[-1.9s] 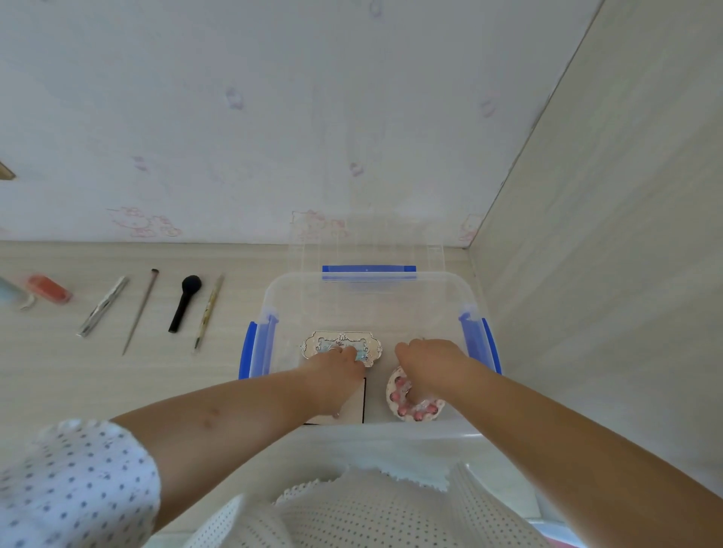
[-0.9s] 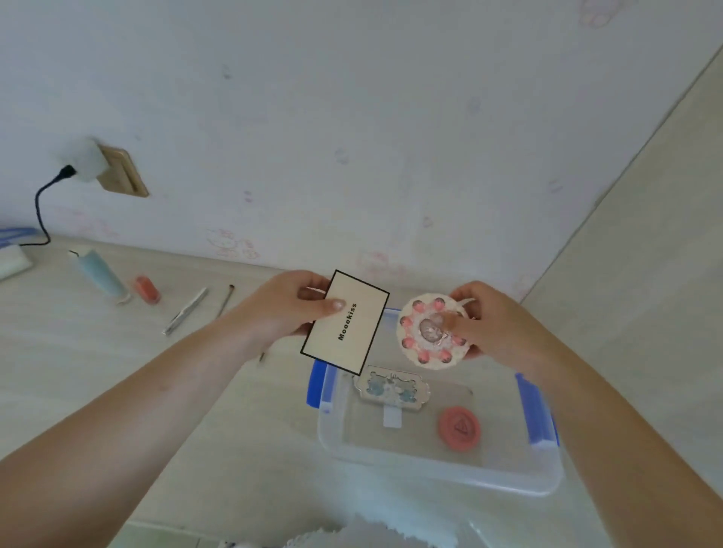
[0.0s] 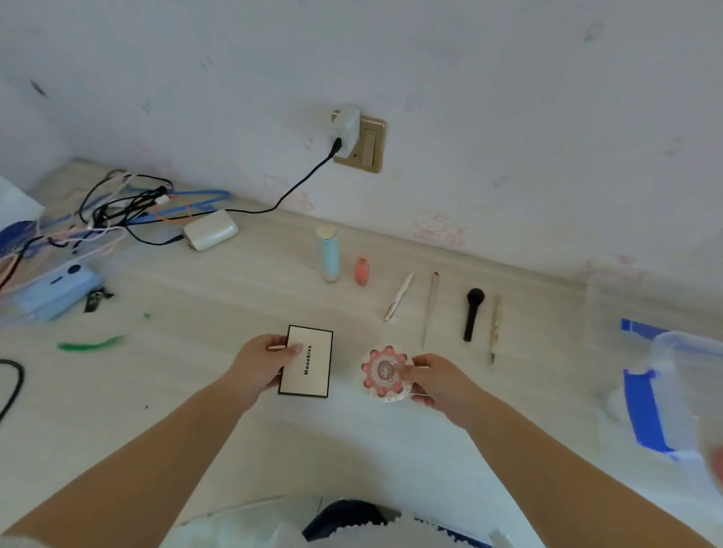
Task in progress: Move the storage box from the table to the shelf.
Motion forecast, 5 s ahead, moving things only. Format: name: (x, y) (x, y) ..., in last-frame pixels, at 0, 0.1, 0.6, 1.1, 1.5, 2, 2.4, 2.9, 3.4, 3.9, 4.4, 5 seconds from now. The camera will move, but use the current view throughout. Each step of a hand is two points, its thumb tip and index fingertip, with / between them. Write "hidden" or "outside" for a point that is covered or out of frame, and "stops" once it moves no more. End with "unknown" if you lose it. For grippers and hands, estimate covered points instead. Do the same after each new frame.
cream and black Moonkiss palette: (306, 362) (302, 353) (295, 325) (300, 327) (300, 326) (293, 324) stops
round strawberry cake compact: (387, 373) (376, 364) (357, 339) stops
ornate silver and blue palette: (675, 419) (675, 419) (675, 419) (675, 419) (675, 419) (675, 419) (675, 419) (675, 419) (667, 428) (686, 430) (709, 368) (436, 372)
round pink blush compact: (717, 466) (717, 466) (717, 466) (717, 466) (717, 466) (717, 466) (717, 466) (717, 466) (721, 477) outside outside (510, 377)
left hand: (300, 350)/(297, 346) (296, 341)/(294, 338) (304, 318)/(291, 311) (317, 332)/(278, 302) (316, 329)/(277, 300) (418, 290)/(412, 266) outside (719, 439)/(701, 406) (653, 429)/(643, 396) (699, 434)/(676, 409) outside/(702, 358) (443, 372)/(430, 364)
right hand: (396, 371)/(401, 370) (386, 365)/(391, 364) (368, 342)/(371, 344) (359, 338)/(372, 340) (361, 336)/(378, 334) (482, 291)/(482, 287) outside outside outside/(720, 440) outside outside (525, 376)/(524, 365)

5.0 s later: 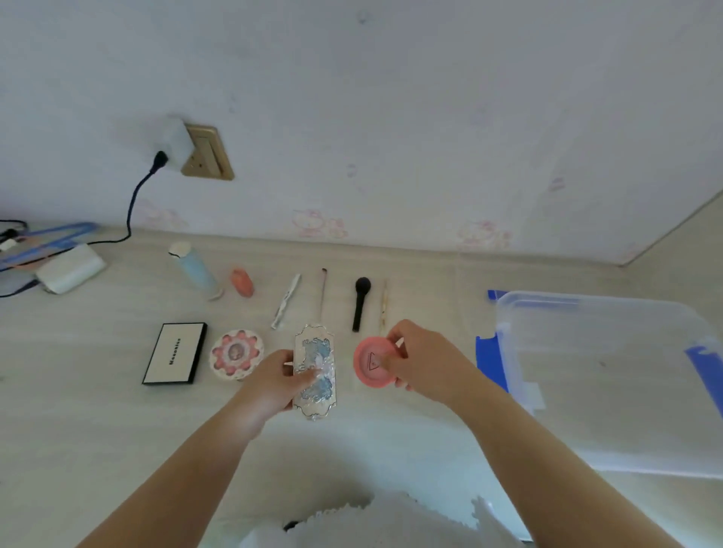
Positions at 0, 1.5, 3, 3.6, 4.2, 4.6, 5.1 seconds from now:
clear lid with blue handle: (531, 292) (531, 292) (531, 292) (535, 295) (589, 258) (675, 263) (667, 340)
ornate silver and blue palette: (315, 371) (337, 362) hidden hidden hidden hidden (352, 373)
round pink blush compact: (376, 362) (372, 374) (383, 376) stops
left hand: (320, 370)/(310, 364) (341, 391)/(319, 346) (491, 260)/(492, 258) (475, 292)/(453, 276) (493, 264)/(474, 228) (526, 272)/(549, 237) (513, 344)/(541, 322)
right hand: (383, 358)/(385, 347) (381, 378)/(383, 371) (667, 254)/(665, 242) (606, 293)/(600, 286) (706, 254)/(698, 237) outside outside

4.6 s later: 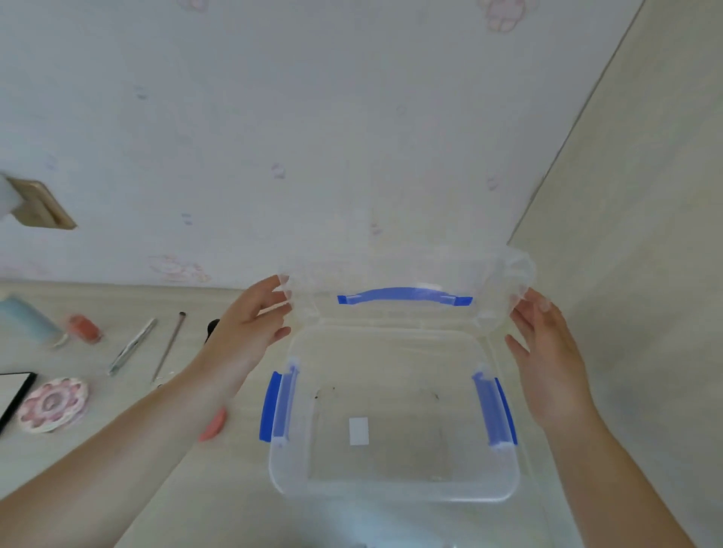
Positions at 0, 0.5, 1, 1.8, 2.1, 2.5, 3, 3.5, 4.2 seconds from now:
clear storage box with blue latches: (391, 416) (391, 416) (391, 416) (391, 416) (391, 416) (391, 416) (391, 416) (382, 407) (252, 148)
clear lid with blue handle: (404, 295) (398, 365) (396, 401) (396, 401) (396, 401) (397, 401) (396, 400) (384, 367) outside
left hand: (284, 307)/(295, 274) (262, 376)/(283, 353) (298, 424)/(297, 395) (307, 409)/(293, 409) (300, 408)/(301, 390) (299, 406)/(304, 396) (306, 433)/(263, 381) (279, 448)/(256, 356) outside
right hand: (535, 296)/(514, 284) (546, 363)/(503, 353) (515, 405)/(494, 388) (497, 428)/(494, 415) (486, 417)/(484, 424) (491, 411)/(485, 421) (486, 445)/(481, 402) (471, 469)/(468, 388) unknown

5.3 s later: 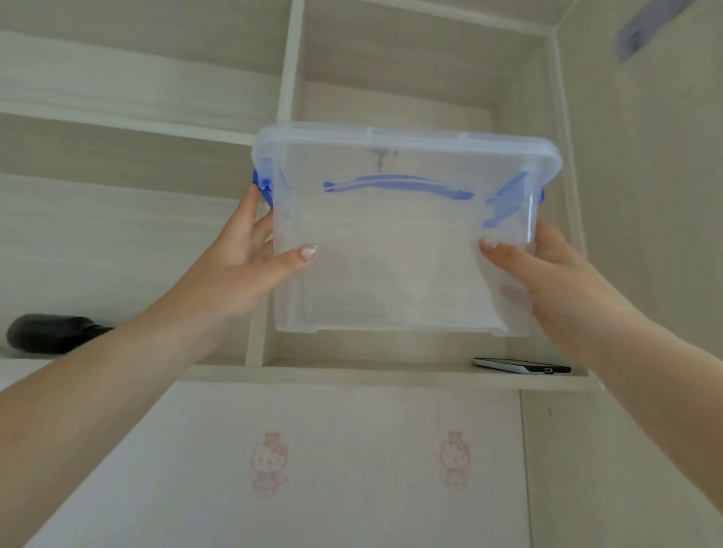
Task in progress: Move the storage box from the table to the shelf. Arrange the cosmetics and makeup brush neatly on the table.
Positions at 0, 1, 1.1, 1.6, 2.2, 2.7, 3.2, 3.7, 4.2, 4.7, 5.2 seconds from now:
clear storage box with blue latches: (401, 243) (373, 311) (372, 310) (379, 311) (379, 311) hidden hidden hidden hidden hidden hidden
clear lid with blue handle: (402, 164) (375, 255) (375, 255) (376, 260) (376, 260) hidden hidden hidden hidden hidden hidden
left hand: (321, 256)/(286, 165) (320, 309)/(299, 268) (322, 308)/(300, 267) (326, 318)/(319, 285) outside outside outside outside unknown
right hand: (478, 238)/(487, 204) (419, 307)/(454, 288) (418, 307)/(455, 290) (438, 310)/(479, 301) outside/(292, 485) outside outside outside unknown

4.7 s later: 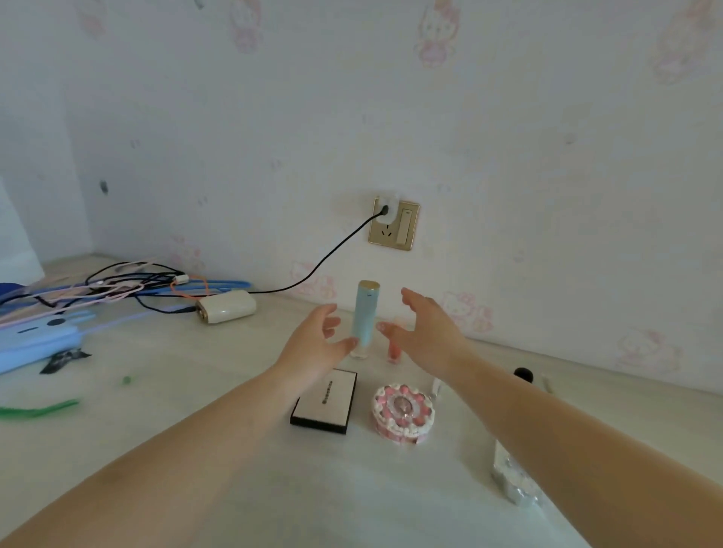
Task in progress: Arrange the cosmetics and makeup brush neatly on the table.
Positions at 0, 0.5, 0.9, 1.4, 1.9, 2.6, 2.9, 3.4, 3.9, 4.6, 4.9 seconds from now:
light blue foundation bottle: (363, 331) (363, 335) (338, 323) (319, 322) stops
light blue bottle cap with gold top: (368, 295) (370, 293) (351, 283) (359, 273) (347, 339) stops
coral lip gloss tube: (394, 350) (394, 350) (394, 350) (394, 350) (394, 350) (394, 350) (394, 350) (417, 330) (412, 324) (406, 320) (403, 317)
coral lip gloss cap with applicator: (400, 327) (400, 327) (400, 327) (400, 327) (400, 327) (400, 327) (400, 327) (434, 313) (432, 312) (426, 313) (424, 312)
left hand: (359, 338)/(337, 303) (367, 324)/(366, 313) (344, 315)/(347, 300) (326, 316)/(325, 305) (323, 316)/(319, 302) (342, 297)/(339, 286) (402, 340)/(386, 306) (432, 336)/(433, 329) (424, 327)/(418, 312) (411, 322)/(410, 308) (406, 322)/(407, 308)
right hand: (380, 318)/(401, 282) (353, 299)/(373, 283) (334, 293)/(349, 280) (348, 289)/(360, 266) (351, 341)/(359, 333) (413, 280)/(398, 278) (400, 320)/(397, 302) (424, 316)/(431, 311) (426, 322)/(416, 298) (416, 298)/(424, 321) (411, 300)/(416, 309)

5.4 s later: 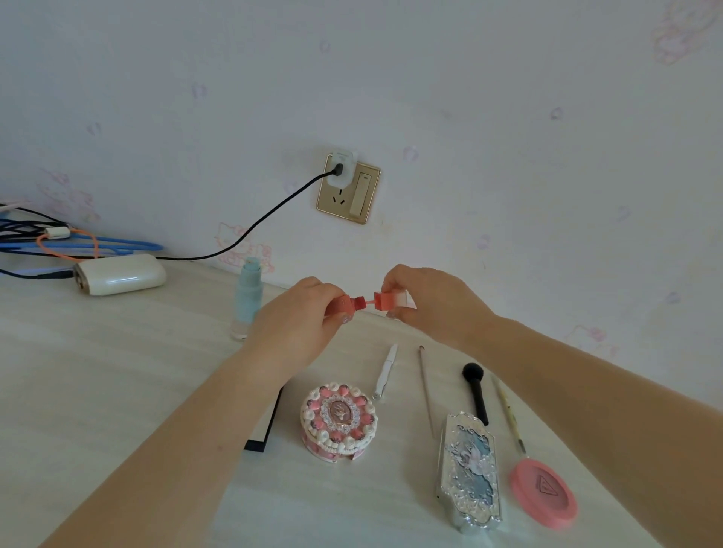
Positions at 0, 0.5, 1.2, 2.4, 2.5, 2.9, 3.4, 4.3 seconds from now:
coral lip gloss tube: (348, 305) (349, 308) (328, 352) stops
coral lip gloss cap with applicator: (386, 301) (389, 310) (334, 333) stops
slim silver-white mascara tube: (384, 377) (384, 377) (384, 377) (397, 371) (404, 368) (431, 362) (393, 438) outside
silver-white mascara cap with wand: (392, 354) (392, 354) hidden (406, 366) (418, 363) (457, 368) (430, 440) outside
left hand: (348, 308)/(350, 305) (357, 315)/(352, 313) (338, 356)/(326, 343) (386, 370)/(384, 366) (394, 367)/(392, 365) (406, 373)/(421, 365) (352, 430)/(381, 416) outside/(165, 516)
right hand: (388, 306)/(384, 287) (388, 319)/(390, 312) (335, 341)/(333, 332) (402, 363)/(399, 353) (409, 362)/(406, 349) (451, 354)/(451, 390) (420, 415)/(410, 440) outside

